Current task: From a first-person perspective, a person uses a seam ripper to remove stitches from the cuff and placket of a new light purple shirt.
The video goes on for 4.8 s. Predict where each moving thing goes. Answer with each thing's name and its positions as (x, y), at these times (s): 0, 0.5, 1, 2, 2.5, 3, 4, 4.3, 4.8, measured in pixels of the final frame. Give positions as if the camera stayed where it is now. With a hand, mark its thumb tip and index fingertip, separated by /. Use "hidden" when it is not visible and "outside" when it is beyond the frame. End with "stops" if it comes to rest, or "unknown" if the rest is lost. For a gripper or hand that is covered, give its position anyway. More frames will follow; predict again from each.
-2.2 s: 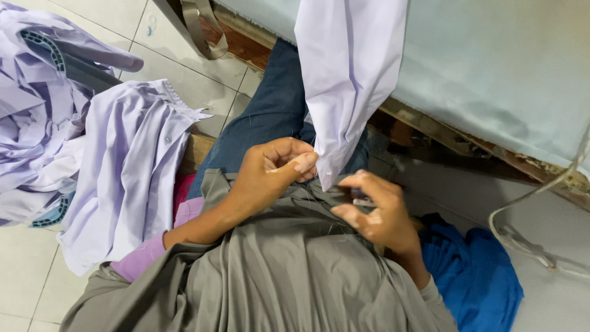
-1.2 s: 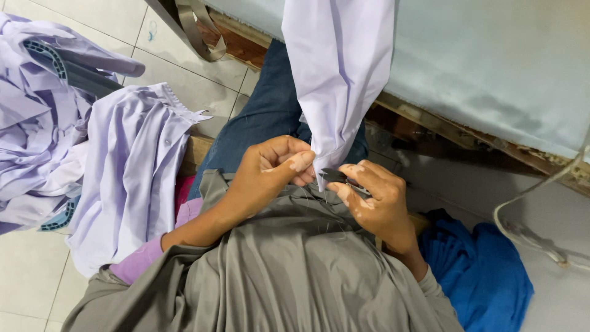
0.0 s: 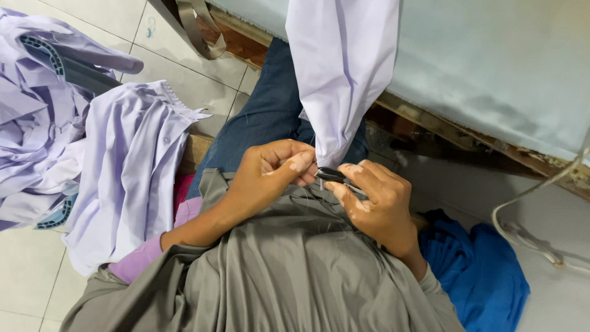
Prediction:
black thread snips: (339, 179) (347, 169) (356, 168) (317, 169) (349, 163) (329, 180) (354, 183) (341, 201) (339, 181)
left hand: (308, 161)/(319, 158) (319, 176)/(321, 159) (297, 168)/(300, 168) (298, 178)/(297, 180) (304, 174)/(300, 162) (315, 181)/(321, 176) (310, 168)/(313, 159) (312, 168)/(313, 162) (316, 184)/(313, 170)
right hand: (328, 185)/(338, 177) (332, 174)/(339, 165) (340, 169)/(342, 163) (314, 177)/(320, 168) (331, 169)/(341, 162) (324, 176)/(326, 173) (327, 179)/(332, 165) (309, 201)/(319, 204) (312, 175)/(314, 162)

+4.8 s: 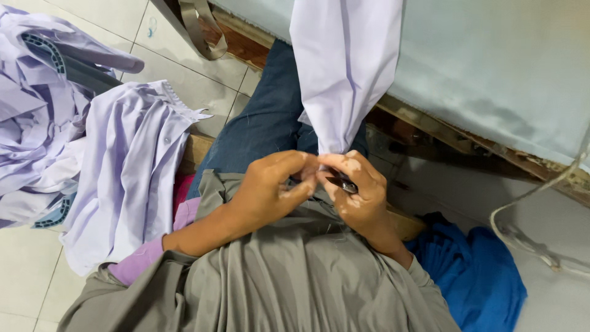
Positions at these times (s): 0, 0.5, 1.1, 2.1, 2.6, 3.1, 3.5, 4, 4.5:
light purple long-sleeved shirt: (343, 74) (346, 72) (346, 74) (345, 74) (346, 74) (367, 74) (374, 76) (360, 76) (353, 78)
black thread snips: (343, 183) (353, 168) (356, 166) (362, 173) (345, 177) (414, 158) (427, 155) (407, 156) (402, 159)
left hand: (320, 185)/(317, 171) (322, 185)/(325, 170) (322, 177)/(325, 164) (323, 178)/(326, 166) (315, 169)/(327, 161) (321, 161)/(302, 116) (322, 146)/(332, 144) (336, 155)/(347, 155) (329, 151)/(336, 151)
right hand: (316, 176)/(319, 163) (328, 169)/(337, 162) (335, 166)/(337, 172) (329, 186)/(337, 169) (320, 172)/(329, 171) (385, 182)/(387, 175) (405, 180)/(405, 175) (368, 167)/(374, 163) (380, 161)/(365, 175)

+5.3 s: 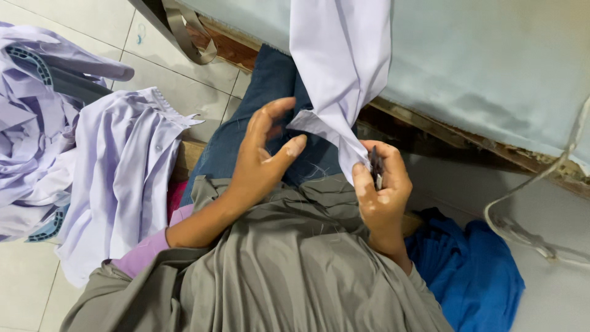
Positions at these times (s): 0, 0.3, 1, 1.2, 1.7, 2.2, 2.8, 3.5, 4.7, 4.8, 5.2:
light purple long-sleeved shirt: (341, 78) (345, 77) (335, 85) (335, 85) (333, 81) (329, 81) (335, 81) (331, 80) (328, 79) stops
black thread snips: (375, 166) (387, 163) (395, 151) (398, 148) (423, 156) (372, 189) (373, 195) (369, 169) (356, 165) stops
left hand: (307, 145)/(292, 106) (310, 149)/(317, 148) (275, 133)/(298, 130) (301, 159)/(317, 142) (312, 147)/(305, 122) (322, 175)/(317, 134) (316, 167)/(322, 151) (313, 158)/(318, 150) (307, 146)/(312, 139) (306, 147)/(312, 139) (309, 144)/(316, 136)
right hand: (359, 168)/(365, 151) (364, 168)/(366, 152) (374, 165)/(368, 158) (379, 161)/(375, 153) (401, 156)/(393, 152) (343, 195)/(338, 191) (362, 214)/(339, 201) (353, 174)/(368, 157) (364, 176)/(363, 160) (363, 178)/(361, 164) (359, 180)/(356, 163)

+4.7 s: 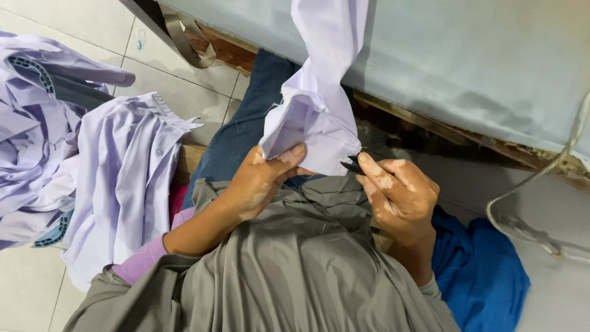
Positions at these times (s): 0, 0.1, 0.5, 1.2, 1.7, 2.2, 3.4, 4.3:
light purple long-sleeved shirt: (324, 81) (324, 81) (322, 81) (323, 82) (324, 20) outside (337, 30) (337, 47)
black thread snips: (355, 166) (354, 168) (352, 170) (375, 175) (348, 162) (377, 165) (345, 167) (340, 169)
left hand: (306, 149)/(311, 142) (305, 150)/(311, 142) (307, 146)/(314, 138) (309, 153)/(313, 147) (297, 160)/(307, 158) (321, 159)/(300, 121) (322, 140)/(325, 144) (328, 157)/(328, 159)
right hand: (363, 177)/(362, 161) (362, 179)/(360, 165) (358, 181)/(355, 164) (353, 168)/(365, 159) (330, 155)/(330, 150) (354, 159)/(349, 170) (355, 174)/(330, 172) (350, 172)/(326, 176)

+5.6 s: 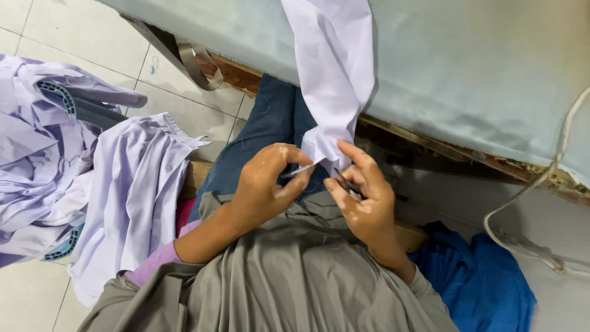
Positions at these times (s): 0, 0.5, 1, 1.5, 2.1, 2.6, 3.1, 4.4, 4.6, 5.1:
light purple long-sleeved shirt: (336, 74) (337, 81) (336, 89) stops
black thread snips: (348, 185) (370, 173) (360, 190) (369, 200) (353, 194) (362, 190) (350, 196) (348, 193) (344, 192) (340, 196)
left hand: (312, 174)/(311, 167) (307, 176)/(307, 178) (312, 180)/(311, 189) (318, 187)/(315, 198) (309, 179)/(309, 191) (313, 181)/(310, 192) (307, 176)/(311, 190) (309, 174)/(307, 189) stops
right hand: (330, 185)/(343, 152) (351, 176)/(348, 165) (336, 187)/(336, 184) (346, 195)/(345, 198) (337, 203)/(349, 190) (348, 191)/(350, 187) (329, 188)/(328, 192) (333, 199)/(341, 191) (329, 197)/(335, 195) (328, 201)/(334, 197)

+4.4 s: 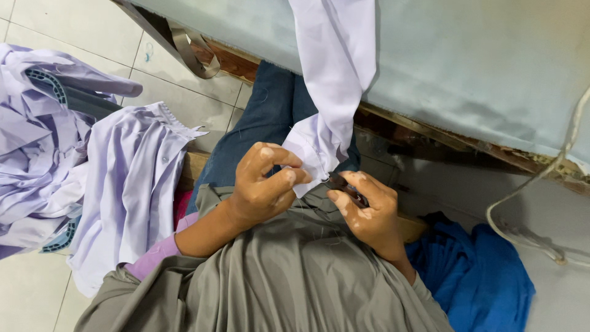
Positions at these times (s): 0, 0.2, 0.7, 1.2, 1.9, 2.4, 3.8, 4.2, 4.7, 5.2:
black thread snips: (345, 187) (341, 187) (337, 190) (339, 189) (345, 187) (355, 186) (346, 179) (347, 171) (347, 175) (350, 176)
left hand: (305, 168)/(302, 184) (309, 171)/(300, 184) (307, 168)/(301, 182) (306, 167)/(304, 183) (300, 164)/(304, 181) (299, 163)/(306, 179) (309, 171)/(307, 187) (310, 177)/(307, 190) (310, 165)/(307, 164) (300, 169)/(306, 144)
right hand: (330, 193)/(337, 186) (326, 192)/(331, 189) (324, 195)/(330, 191) (328, 196)/(332, 190) (325, 192)/(332, 184) (329, 189)/(339, 179) (328, 178)/(329, 163) (330, 176)/(327, 166) (327, 176)/(326, 176) (329, 176)/(330, 175)

